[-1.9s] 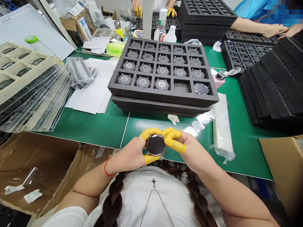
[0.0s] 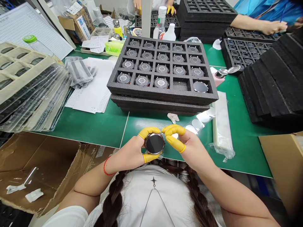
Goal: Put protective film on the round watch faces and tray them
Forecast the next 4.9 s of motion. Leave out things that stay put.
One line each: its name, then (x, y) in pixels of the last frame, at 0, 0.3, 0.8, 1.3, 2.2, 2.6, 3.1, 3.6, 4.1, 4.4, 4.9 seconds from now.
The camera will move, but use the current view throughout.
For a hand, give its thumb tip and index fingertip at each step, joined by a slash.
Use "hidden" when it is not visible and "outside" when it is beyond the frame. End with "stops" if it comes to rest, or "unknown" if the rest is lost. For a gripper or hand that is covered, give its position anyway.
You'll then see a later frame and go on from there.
round black watch face: (154, 144) (154, 142) (154, 141) (157, 144) (158, 146) (158, 145) (159, 144) (159, 146) (158, 144) (157, 146) (160, 147)
left hand: (160, 155)/(160, 136) (161, 154)/(157, 133) (162, 152)/(159, 132) (162, 154)/(162, 134) (163, 161)/(165, 140) (163, 162)/(167, 141) (161, 157)/(164, 146) (161, 159)/(167, 138) (162, 158)/(166, 138) (162, 160)/(167, 139) (162, 162)/(169, 139)
right hand: (165, 137)/(166, 138) (174, 129)/(169, 127) (163, 136)/(159, 131) (159, 135)/(156, 146) (152, 159)/(148, 148) (157, 158)/(151, 146) (152, 149)/(150, 144) (153, 140)/(151, 143) (153, 152)/(150, 143) (158, 156)/(150, 144) (156, 148)/(151, 144)

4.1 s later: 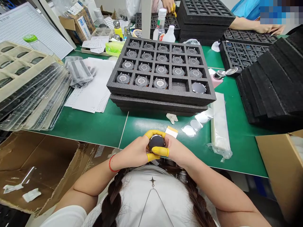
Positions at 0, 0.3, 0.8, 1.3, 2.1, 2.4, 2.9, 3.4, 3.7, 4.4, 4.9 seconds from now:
round black watch face: (157, 144) (156, 145) (158, 147) (160, 147) (178, 84) stops
round black watch face: (178, 72) (178, 72) (178, 72) (178, 72) (178, 72) (178, 72) (148, 132) (150, 145) (152, 154) (145, 139) (148, 137)
small white wiping cloth: (172, 118) (172, 118) (172, 118) (172, 118) (172, 118) (172, 118) (172, 118) (172, 118) (172, 118) (170, 117) (145, 142)
clear plastic film sheet: hidden hidden hidden hidden (153, 150) (153, 148) (151, 150) (152, 162) (152, 169) (149, 153) (150, 154)
left hand: (161, 157)/(165, 138) (160, 160)/(165, 138) (161, 161)/(168, 138) (162, 160)/(167, 137) (158, 142)/(159, 129) (158, 140)/(160, 129) (155, 143)/(155, 121) (156, 155)/(162, 138) (153, 167)/(159, 153) (149, 152)/(151, 134) (153, 149)/(152, 130)
right hand: (152, 151)/(148, 142) (157, 155)/(148, 143) (155, 147)/(150, 143) (156, 136)/(155, 143) (181, 82)/(177, 78) (177, 71)/(181, 72) (159, 128)/(152, 132) (153, 144)/(144, 148) (149, 152)/(142, 158) (167, 119)/(163, 118) (153, 143)/(142, 141)

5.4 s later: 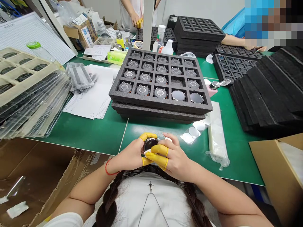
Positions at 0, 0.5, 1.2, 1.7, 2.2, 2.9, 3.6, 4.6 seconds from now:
round black watch face: (151, 147) (153, 148) (149, 142) (147, 139) (146, 141) (145, 138) (143, 137) (153, 149)
small white wiping cloth: (148, 153) (162, 140) (153, 150) (154, 159) (161, 131) stops
clear plastic film sheet: (153, 164) (155, 166) (152, 160) (149, 156) (151, 157) (153, 159) (152, 156) (157, 162)
left hand: (157, 159)/(157, 140) (159, 162)/(158, 142) (154, 152)/(150, 133) (154, 148)/(148, 131) (155, 151)/(148, 132) (153, 147)/(147, 130) (152, 146)/(146, 131) (160, 158)/(160, 138)
right hand: (156, 155)/(146, 156) (168, 142)/(163, 142) (158, 154)/(151, 152) (161, 159)/(153, 160) (167, 142)/(165, 133) (157, 148)/(157, 133) (159, 149)/(155, 151) (161, 143)/(162, 152)

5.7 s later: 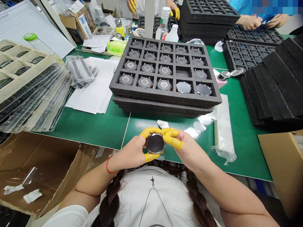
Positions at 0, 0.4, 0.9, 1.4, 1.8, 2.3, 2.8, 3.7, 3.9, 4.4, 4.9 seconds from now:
right hand: (163, 137)/(164, 145) (162, 137)/(163, 144) (162, 137)/(163, 144) (162, 137)/(162, 144) (160, 139)/(164, 144) (160, 138)/(163, 144) (161, 135)/(161, 139) (173, 125)/(165, 129) (171, 128)/(163, 131) (154, 140)/(151, 144) (155, 145)/(152, 144)

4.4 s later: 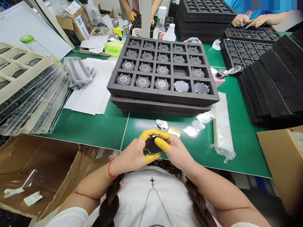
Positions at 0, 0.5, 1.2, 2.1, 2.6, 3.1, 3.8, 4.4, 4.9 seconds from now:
left hand: (161, 154)/(161, 135) (160, 155)/(157, 134) (160, 156)/(159, 144) (161, 160)/(165, 139) (160, 161)/(164, 146) (159, 159)/(165, 141) (161, 160)/(166, 141) (159, 159)/(161, 137) (158, 156)/(159, 134)
right hand: (152, 140)/(150, 143) (153, 145)/(151, 144) (155, 138)/(153, 144) (163, 134)/(155, 144) (153, 154)/(150, 148) (152, 145)/(151, 146) (155, 158)/(147, 143) (156, 154)/(149, 150) (158, 152)/(150, 146)

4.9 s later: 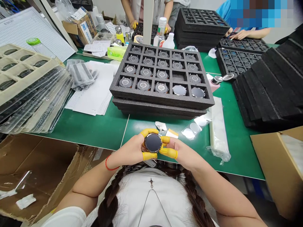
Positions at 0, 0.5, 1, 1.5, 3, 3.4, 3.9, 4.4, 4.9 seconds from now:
round black watch face: (153, 143) (151, 140) (147, 136) (153, 118) (178, 76) stops
round black watch face: (195, 79) (195, 79) (195, 79) (195, 79) (148, 134) (152, 142) (144, 143) (143, 139) (148, 139)
small white wiping cloth: (161, 126) (161, 126) (161, 126) (161, 126) (161, 126) (161, 126) (161, 126) (158, 122) (143, 147)
clear plastic film sheet: (151, 163) (149, 158) (145, 154) (140, 149) (153, 152) (150, 156) (146, 160) (147, 152) hidden
left hand: (157, 156)/(158, 135) (155, 150)/(157, 131) (150, 146)/(152, 128) (149, 140)/(147, 117) (154, 143)/(156, 126) (159, 153)/(161, 137) (148, 155)/(150, 138) (150, 148)/(146, 132) (154, 151)/(152, 131)
right hand: (157, 151)/(149, 146) (153, 146)/(146, 145) (146, 140)/(142, 141) (154, 109)/(154, 108) (155, 136)/(152, 139) (158, 139)/(149, 136) (164, 142)/(157, 134) (162, 124)/(156, 123) (152, 147)/(141, 145)

